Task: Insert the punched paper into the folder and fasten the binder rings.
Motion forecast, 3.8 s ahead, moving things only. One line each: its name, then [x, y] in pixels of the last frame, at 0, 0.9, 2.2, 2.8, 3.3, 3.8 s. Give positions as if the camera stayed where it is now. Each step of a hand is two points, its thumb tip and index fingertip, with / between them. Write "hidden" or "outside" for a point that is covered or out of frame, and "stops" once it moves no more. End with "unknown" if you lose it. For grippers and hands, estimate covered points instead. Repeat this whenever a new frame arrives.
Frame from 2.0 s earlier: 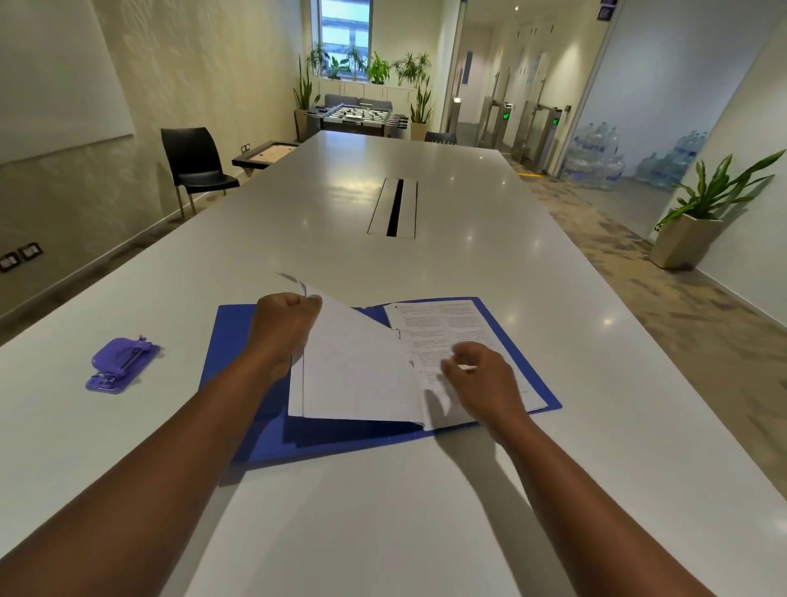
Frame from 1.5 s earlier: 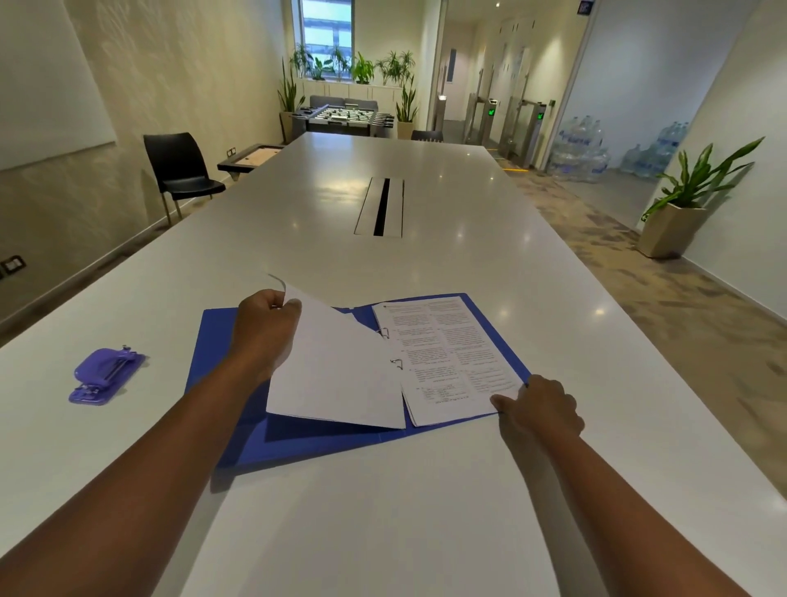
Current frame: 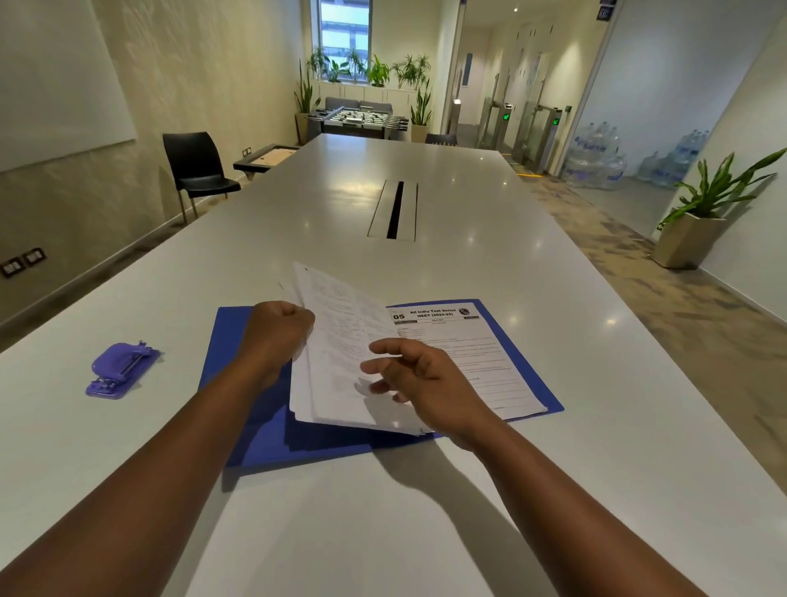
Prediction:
stack of punched printed sheets: [400, 361] [399, 368] [402, 370] [400, 370] [400, 366] [404, 333]
left hand: [307, 319]/[309, 329] [296, 307]/[292, 328] [306, 309]/[297, 333] [303, 307]/[291, 334] [308, 302]/[305, 327] [385, 269]/[387, 282]
right hand: [383, 363]/[372, 349] [519, 404]/[533, 393] [402, 343]/[401, 351] [504, 413]/[533, 400] [504, 345]/[516, 365] [438, 317]/[440, 332]

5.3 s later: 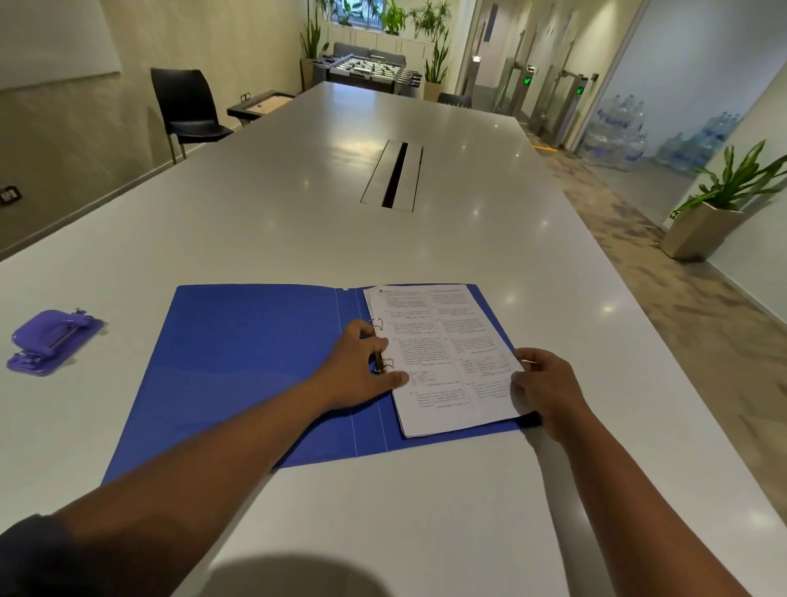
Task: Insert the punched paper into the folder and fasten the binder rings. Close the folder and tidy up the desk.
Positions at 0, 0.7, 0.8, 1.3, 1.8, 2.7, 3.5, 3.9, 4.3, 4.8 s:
blue ring binder: [342, 367] [346, 355] [347, 353] [347, 349] [347, 349] [346, 350] [451, 337] [454, 364] [444, 357] [389, 357]
stack of punched printed sheets: [443, 354] [446, 359] [444, 360] [437, 384] [437, 384] [437, 384] [437, 384] [438, 420] [438, 451] [371, 450]
left hand: [405, 376]/[387, 351] [391, 369]/[383, 330] [391, 364]/[382, 329] [391, 367]/[383, 329] [365, 355]/[351, 349] [187, 293]/[177, 286] [404, 337]/[417, 314] [416, 375]/[386, 325] [398, 344]/[373, 342] [347, 338]/[323, 324]
right hand: [518, 378]/[515, 360] [480, 379]/[505, 383] [480, 381]/[505, 386] [438, 387]/[461, 362] [447, 394]/[458, 392] [359, 400]/[374, 401] [577, 316]/[538, 314] [527, 389]/[532, 405] [485, 414]/[508, 406] [424, 399]/[466, 372]

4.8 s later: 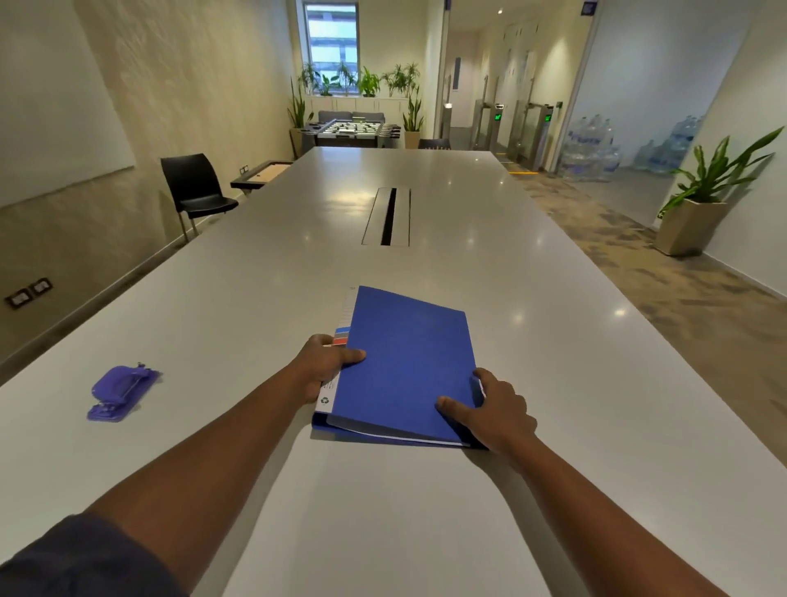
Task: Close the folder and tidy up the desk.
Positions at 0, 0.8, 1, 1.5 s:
blue ring binder: [405, 366] [394, 356] [396, 355] [394, 346]
stack of punched printed sheets: [400, 437] [374, 421] stops
left hand: [367, 353]/[345, 346] [370, 358]/[353, 333] [371, 364]/[356, 336] [376, 346]/[364, 319]
right hand: [440, 395]/[474, 372] [412, 387]/[434, 369] [412, 389]/[432, 370] [400, 355]/[423, 338]

